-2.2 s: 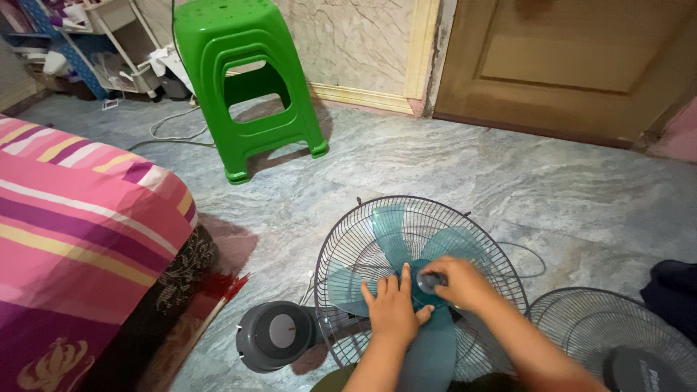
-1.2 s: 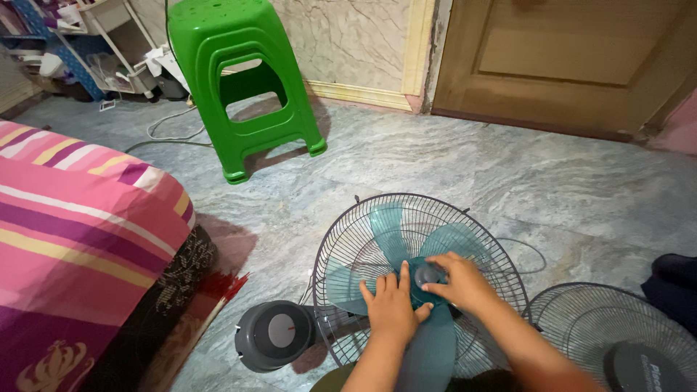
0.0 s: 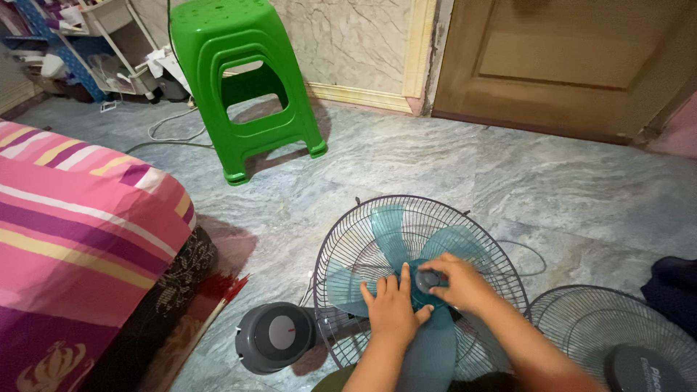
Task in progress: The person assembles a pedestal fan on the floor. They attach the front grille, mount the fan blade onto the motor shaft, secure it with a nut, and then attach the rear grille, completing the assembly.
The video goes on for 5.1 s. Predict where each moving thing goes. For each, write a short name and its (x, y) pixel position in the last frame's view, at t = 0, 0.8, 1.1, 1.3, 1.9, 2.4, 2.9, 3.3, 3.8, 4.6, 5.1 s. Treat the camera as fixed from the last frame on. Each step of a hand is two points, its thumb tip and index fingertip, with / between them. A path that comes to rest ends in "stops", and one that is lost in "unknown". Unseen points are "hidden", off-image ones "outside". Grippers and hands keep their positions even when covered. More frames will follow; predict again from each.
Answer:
right hand: (427, 292)/(421, 268) (430, 290)/(426, 270) (426, 289)/(442, 277) (433, 290)/(424, 270) (424, 289)/(426, 267) (423, 287)/(431, 271) (418, 282)/(442, 277) (423, 292)/(427, 274) (419, 280)/(433, 269) (423, 290)/(438, 271) (423, 293)/(440, 283)

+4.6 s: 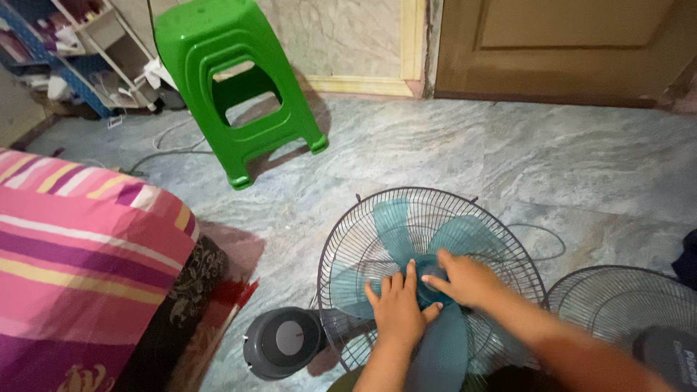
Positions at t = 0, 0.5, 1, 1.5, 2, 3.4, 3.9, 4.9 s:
left hand: (440, 310)/(407, 260) (436, 316)/(411, 262) (437, 313)/(409, 262) (436, 316)/(411, 261) (435, 313)/(410, 261) (436, 313)/(411, 260) (434, 313)/(410, 261) (528, 329)/(507, 272)
right hand: (427, 281)/(442, 261) (428, 284)/(446, 273) (422, 269)/(448, 278) (427, 277)/(442, 272) (425, 270)/(447, 278) (426, 273)/(445, 275) (425, 283)/(440, 273) (559, 333)/(590, 305)

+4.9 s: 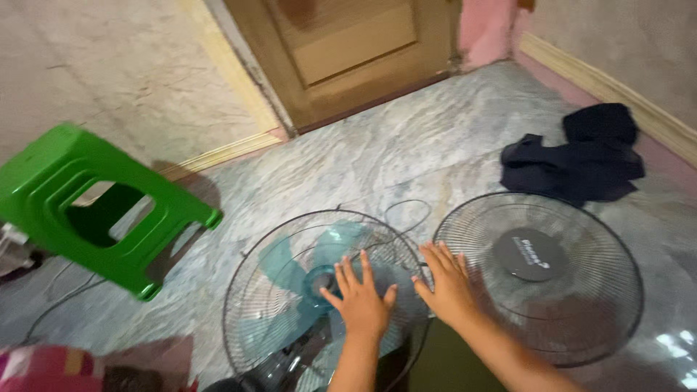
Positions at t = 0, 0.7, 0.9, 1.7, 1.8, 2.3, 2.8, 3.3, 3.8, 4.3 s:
front fan grille with Pisces logo: (531, 259) (531, 259) (531, 259) (528, 276) (526, 278) (548, 275) (528, 240) (390, 245) (330, 266) (322, 276)
left hand: (395, 289)/(360, 254) (496, 290)/(464, 251) (491, 288)/(463, 249) (463, 267)/(432, 257) (458, 266)/(427, 258) (467, 254)/(444, 244) (432, 234)/(405, 221) (302, 294)/(280, 289) (243, 362)/(234, 343) (243, 378)/(235, 360)
right hand: (415, 279)/(424, 247) (561, 286)/(576, 273) (572, 289)/(593, 273) (611, 293)/(657, 293) (616, 295)/(653, 301) (654, 294)/(671, 300) (641, 247)/(660, 249) (470, 211)/(486, 202) (389, 218)/(402, 204) (375, 224)/(385, 208)

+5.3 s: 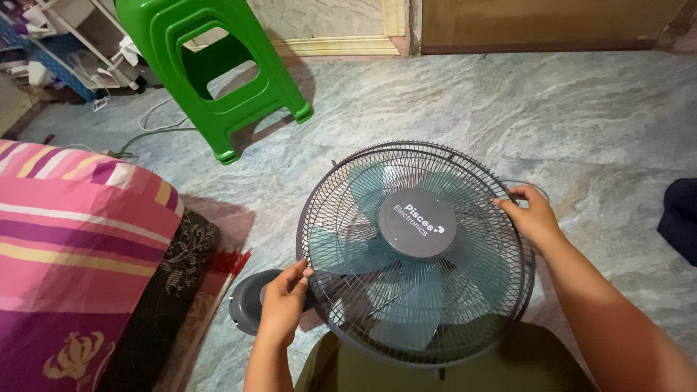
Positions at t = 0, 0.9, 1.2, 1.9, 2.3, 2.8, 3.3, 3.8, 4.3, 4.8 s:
left hand: (306, 280)/(305, 262) (291, 270)/(297, 254) (290, 255)/(297, 237) (271, 256)/(301, 236) (293, 252)/(313, 247) (291, 252)/(299, 235) (292, 248)/(301, 228) (289, 239)/(304, 226) (266, 250)/(299, 227) (280, 244)/(304, 230)
right hand: (497, 202)/(510, 192) (490, 199)/(498, 191) (494, 196)/(498, 192) (497, 196)/(500, 192) (494, 195)/(499, 193) (485, 188)/(488, 176) (474, 184)/(484, 176) (472, 181)/(483, 172) (468, 183)/(484, 175) (482, 195)/(500, 190)

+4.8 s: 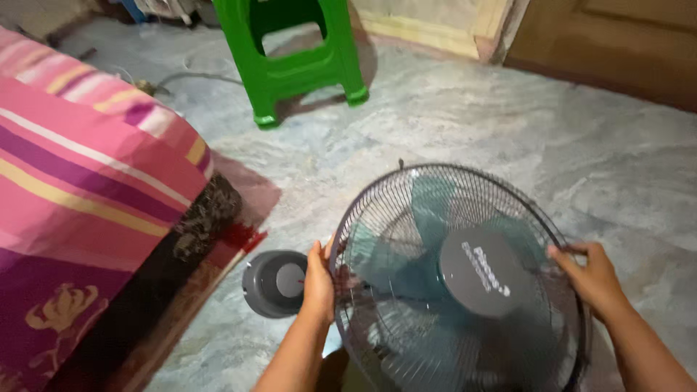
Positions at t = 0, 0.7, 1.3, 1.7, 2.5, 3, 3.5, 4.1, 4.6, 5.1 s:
front fan grille with Pisces logo: (480, 273) (470, 279) (470, 270) (476, 271) (473, 260) (475, 277) (476, 271) (472, 263) (468, 258) (478, 256)
gray fan with teal blades and rear grille: (451, 283) (437, 286) (433, 281) (437, 280) (437, 271) (434, 281) (441, 279) (450, 281) (450, 279) (461, 279)
left hand: (315, 244)/(343, 234) (303, 255)/(332, 240) (317, 255)/(339, 251) (318, 255)/(341, 256) (320, 258)/(341, 257) (312, 255)/(339, 258) (315, 256)/(339, 252) outside/(457, 368) outside/(457, 348) outside/(459, 340)
right hand: (551, 250)/(571, 249) (543, 247)/(567, 232) (548, 231)/(551, 216) (552, 237)/(561, 226) (547, 219)/(556, 209) (549, 241)/(556, 235) (543, 237)/(559, 231) (538, 227)/(554, 220) (533, 223)/(551, 215) (497, 355)/(521, 278)

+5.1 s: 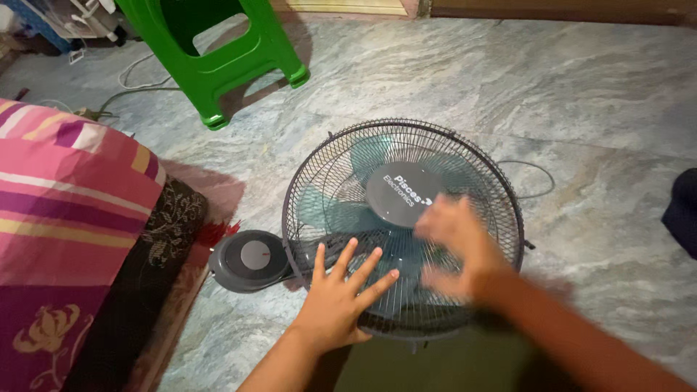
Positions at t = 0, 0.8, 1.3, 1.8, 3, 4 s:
front fan grille with Pisces logo: (404, 198) (390, 200) (388, 197) (389, 197) (397, 193) (405, 201)
gray fan with teal blades and rear grille: (394, 222) (383, 235) (380, 232) (381, 235) (388, 230) (394, 237)
left hand: (366, 342)/(397, 275) (366, 316)/(379, 243) (367, 312)/(378, 242) (379, 316)/(378, 301) (387, 312)/(378, 304) (368, 273)/(358, 267)
right hand: (427, 278)/(437, 207) (404, 328)/(398, 270) (402, 326)/(398, 273) (409, 327)/(405, 267) (408, 332)/(409, 278) (415, 356)/(413, 301)

